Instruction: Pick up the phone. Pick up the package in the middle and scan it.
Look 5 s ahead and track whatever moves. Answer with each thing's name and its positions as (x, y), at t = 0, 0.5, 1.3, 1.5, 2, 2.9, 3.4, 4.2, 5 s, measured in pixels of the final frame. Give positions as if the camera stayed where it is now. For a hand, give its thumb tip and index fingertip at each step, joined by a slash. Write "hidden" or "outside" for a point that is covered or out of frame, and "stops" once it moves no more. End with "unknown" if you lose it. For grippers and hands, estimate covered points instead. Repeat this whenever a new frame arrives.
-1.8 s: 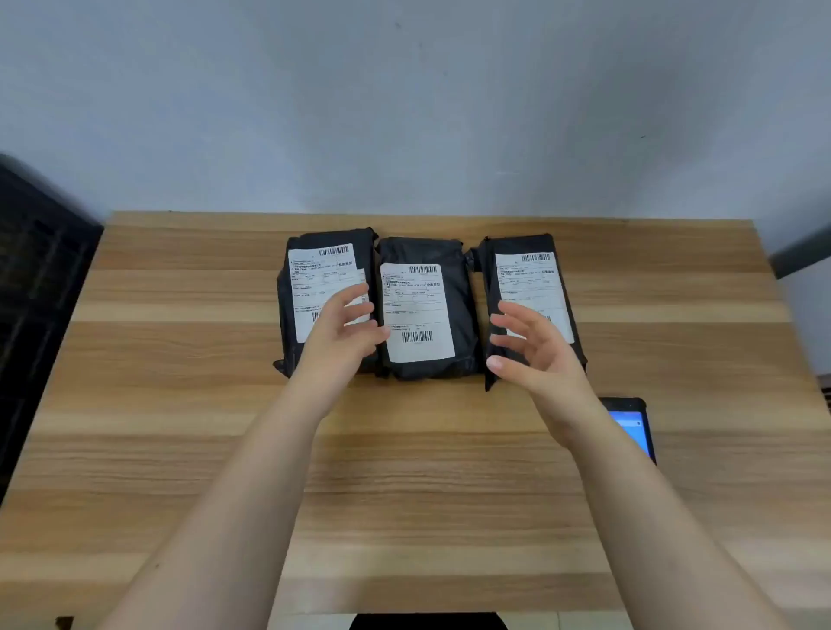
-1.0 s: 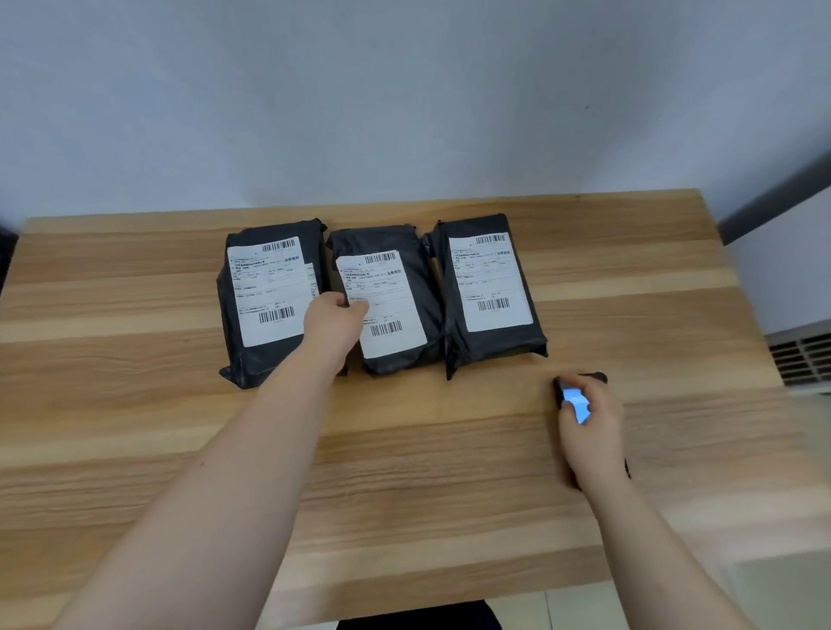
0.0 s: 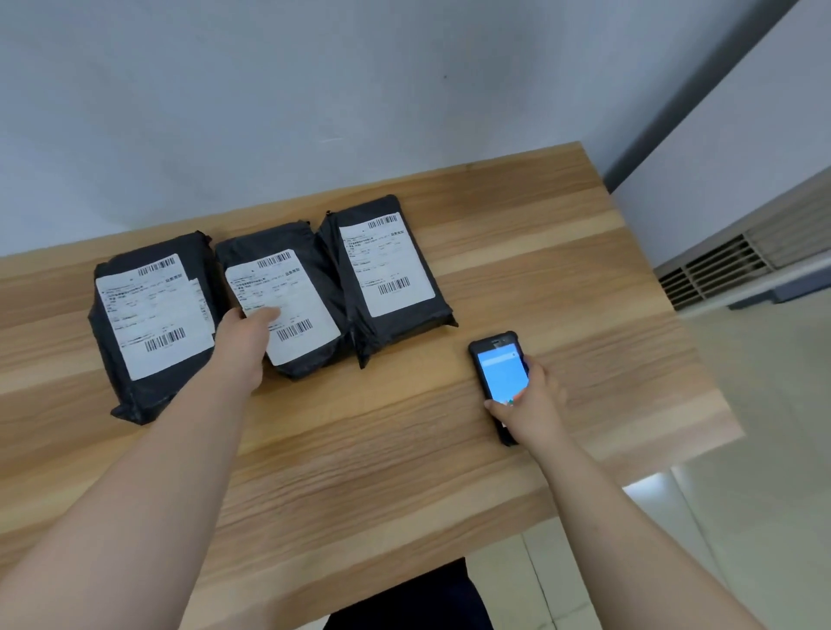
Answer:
black smartphone with blue screen: (505, 383) (513, 385) (513, 386) (511, 388) (482, 371) (378, 353) (383, 358) (366, 334) (366, 357)
black package with white label: (284, 300) (289, 299) (290, 301) (291, 300) (290, 302) (274, 302) (280, 300) (121, 162) (82, 147)
left hand: (275, 310)/(265, 300) (285, 304)/(271, 296) (317, 326)/(267, 306) (318, 328)/(267, 305) (293, 319)/(271, 305) (262, 303)/(269, 296) (281, 299)/(264, 292) (148, 198)/(101, 174) (120, 193)/(66, 163)
right hand: (482, 403)/(524, 360) (482, 405)/(536, 377) (482, 406)/(535, 385) (486, 409)/(536, 387) (463, 397)/(506, 354) (387, 391)/(414, 323) (390, 396)/(416, 325) (400, 380)/(405, 286) (400, 404)/(413, 300)

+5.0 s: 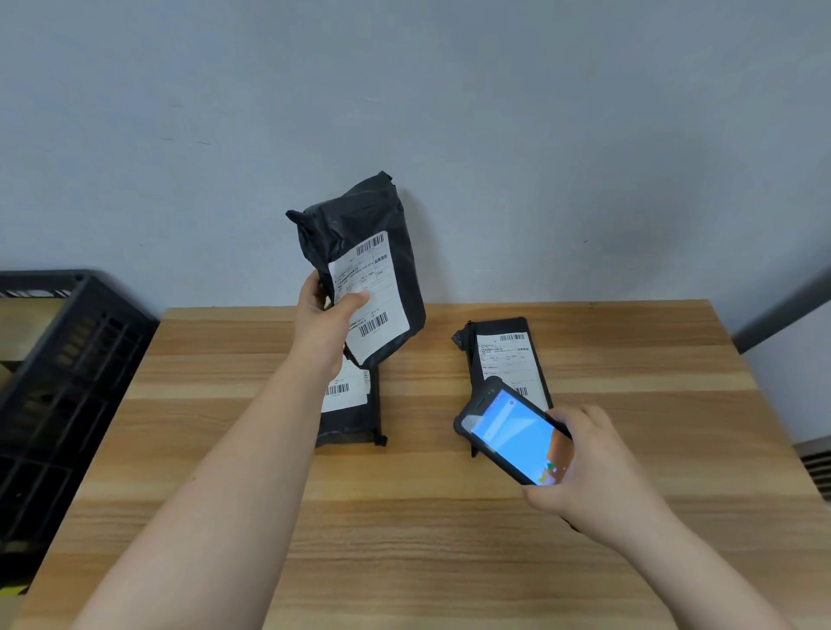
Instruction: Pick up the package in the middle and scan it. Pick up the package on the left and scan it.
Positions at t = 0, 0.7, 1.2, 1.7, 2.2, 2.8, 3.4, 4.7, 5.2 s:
black smartphone with blue screen: (523, 442) (519, 455) (516, 464) (520, 458) (528, 449) (518, 448) (521, 439) (424, 439) (427, 438)
black package with white label: (364, 271) (363, 277) (359, 278) (364, 285) (397, 343) (419, 367) stops
left hand: (367, 296)/(341, 273) (366, 302)/(341, 277) (364, 304)/(338, 278) (367, 305)/(344, 282) (392, 343)/(369, 329) (414, 365)/(406, 357) (399, 352)/(408, 348) (316, 373)/(319, 377) (346, 365)/(335, 371)
right hand: (521, 490)/(541, 409) (518, 504)/(535, 413) (511, 510)/(531, 417) (511, 503)/(534, 417) (523, 488)/(545, 420) (515, 483)/(533, 421) (515, 472)/(535, 413) (420, 471)/(438, 411) (421, 471)/(442, 410)

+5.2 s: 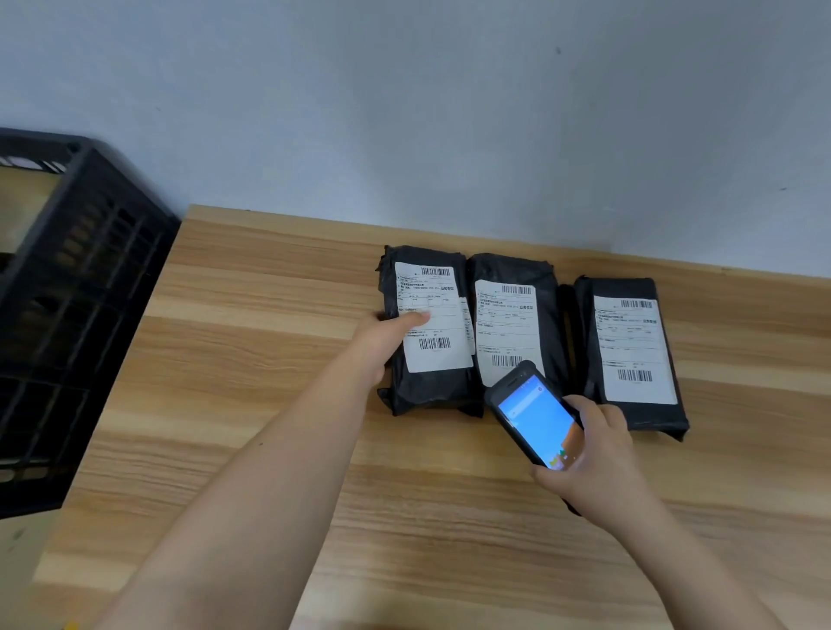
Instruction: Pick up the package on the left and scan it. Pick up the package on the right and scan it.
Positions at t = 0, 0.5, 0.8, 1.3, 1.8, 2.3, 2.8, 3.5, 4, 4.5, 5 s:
black smartphone with blue screen: (541, 426) (549, 435) (565, 439) (572, 441) (587, 442) (616, 444) (621, 443) (679, 446) (747, 470) (768, 491) (785, 494)
black package with overlapping white labels: (432, 329) (414, 292) (406, 257) (403, 248) (420, 269) (424, 310) (434, 327) (443, 317) stops
slim black package with white label: (630, 356) (630, 356) (630, 356) (630, 356) (630, 356) (630, 356) (630, 356) (630, 356) (630, 356) (628, 357) (662, 361)
left hand: (433, 315)/(409, 316) (414, 288)/(387, 274) (409, 259)/(369, 237) (408, 253)/(361, 225) (414, 260)/(384, 251) (413, 292)/(396, 294) (425, 313)/(408, 318) (450, 289)/(430, 244) (600, 319)/(573, 299) (610, 323)/(570, 316) (637, 317)/(633, 326)
right hand: (535, 468)/(562, 393) (546, 482)/(568, 391) (563, 488)/(583, 387) (567, 494)/(590, 387) (583, 492)/(608, 395) (594, 488)/(635, 409) (602, 479)/(640, 407) (665, 484)/(701, 417) (729, 506)/(771, 443) (749, 527)/(799, 464) (768, 531)/(813, 470)

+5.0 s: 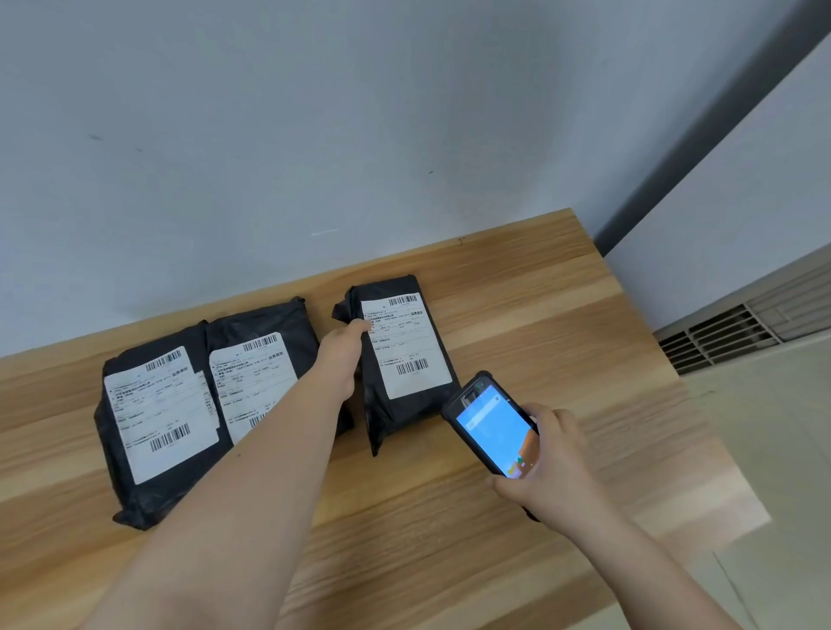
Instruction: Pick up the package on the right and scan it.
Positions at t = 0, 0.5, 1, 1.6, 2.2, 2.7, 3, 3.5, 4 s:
black smartphone with blue screen: (500, 435) (510, 442) (484, 423) (454, 415) (477, 442) (492, 450) (492, 450) (487, 442) (480, 431)
slim black package with white label: (403, 353) (403, 346) (331, 277) (298, 264) (325, 289) (371, 343) (378, 342) (370, 339) (370, 339)
left hand: (372, 323)/(375, 331) (388, 316)/(373, 318) (324, 263)/(290, 252) (290, 259)/(249, 235) (311, 277)/(277, 257) (346, 310)/(333, 309) (354, 305)/(335, 313) (340, 325)/(338, 316) (322, 349)/(307, 319)
right hand: (492, 476)/(516, 402) (508, 484)/(528, 407) (481, 471)/(499, 387) (454, 457)/(475, 392) (468, 485)/(496, 402) (480, 491)/(512, 413) (480, 488)/(510, 418) (469, 473)/(509, 423) (461, 454)/(506, 426)

